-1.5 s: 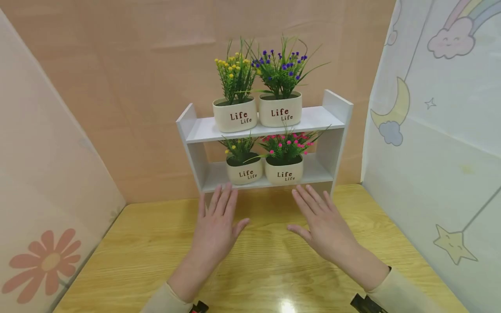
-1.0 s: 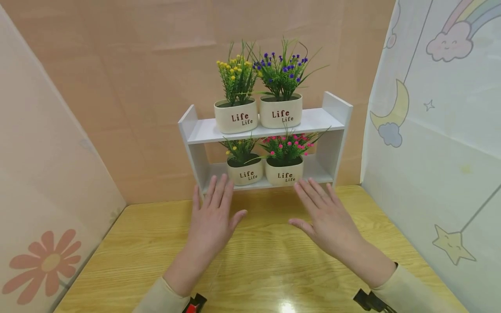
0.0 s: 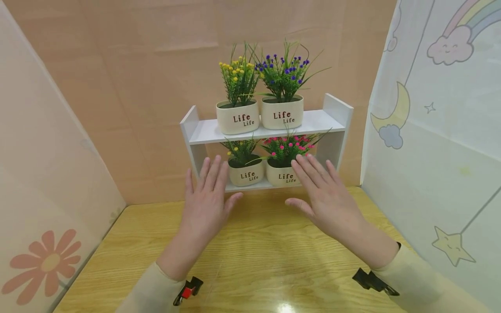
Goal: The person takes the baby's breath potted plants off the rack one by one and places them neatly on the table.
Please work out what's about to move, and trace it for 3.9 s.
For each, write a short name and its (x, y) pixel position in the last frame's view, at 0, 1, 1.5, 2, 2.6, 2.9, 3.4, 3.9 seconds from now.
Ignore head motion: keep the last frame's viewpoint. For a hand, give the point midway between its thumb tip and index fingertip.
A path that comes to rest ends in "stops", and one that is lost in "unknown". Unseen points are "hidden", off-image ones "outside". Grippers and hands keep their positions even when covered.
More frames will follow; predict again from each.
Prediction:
left hand: (237, 180) (230, 159) (227, 151) unknown
right hand: (295, 181) (296, 156) (295, 146) (296, 130) (296, 115) (298, 107) (299, 99) (298, 95)

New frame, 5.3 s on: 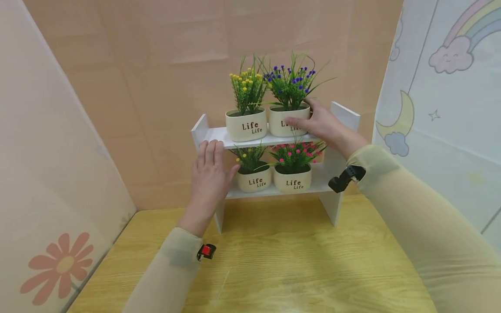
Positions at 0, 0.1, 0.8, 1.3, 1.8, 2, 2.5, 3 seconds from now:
purple baby's breath in cream pot: (290, 109) (290, 109) (291, 108) (296, 107) (301, 107) (303, 108) (306, 117) (311, 132)
right hand: (300, 104) (300, 105) (297, 106) (305, 102) (309, 104) (310, 105) (312, 119) (318, 134)

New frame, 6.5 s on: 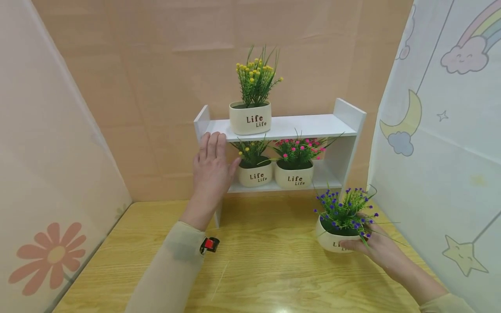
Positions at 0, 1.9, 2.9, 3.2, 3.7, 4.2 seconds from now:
purple baby's breath in cream pot: (341, 228) (350, 232) stops

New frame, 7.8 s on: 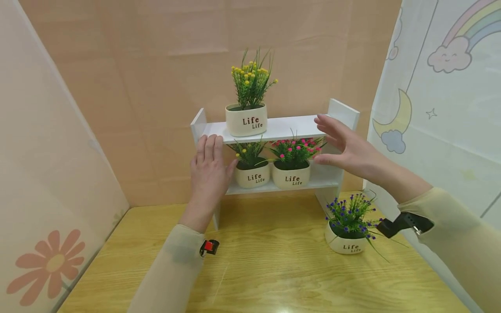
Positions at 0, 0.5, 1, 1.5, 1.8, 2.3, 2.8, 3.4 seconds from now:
right hand: (321, 137) (299, 121) (283, 111) (273, 107) (267, 105) (263, 103) (255, 107) (253, 107)

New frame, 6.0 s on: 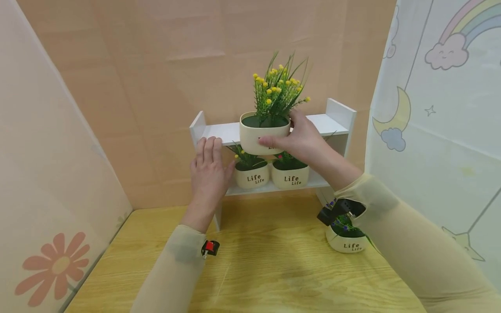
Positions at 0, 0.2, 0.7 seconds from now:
yellow baby's breath in cream pot: (267, 119) (268, 124) (267, 135)
right hand: (270, 125) (272, 129) (274, 141)

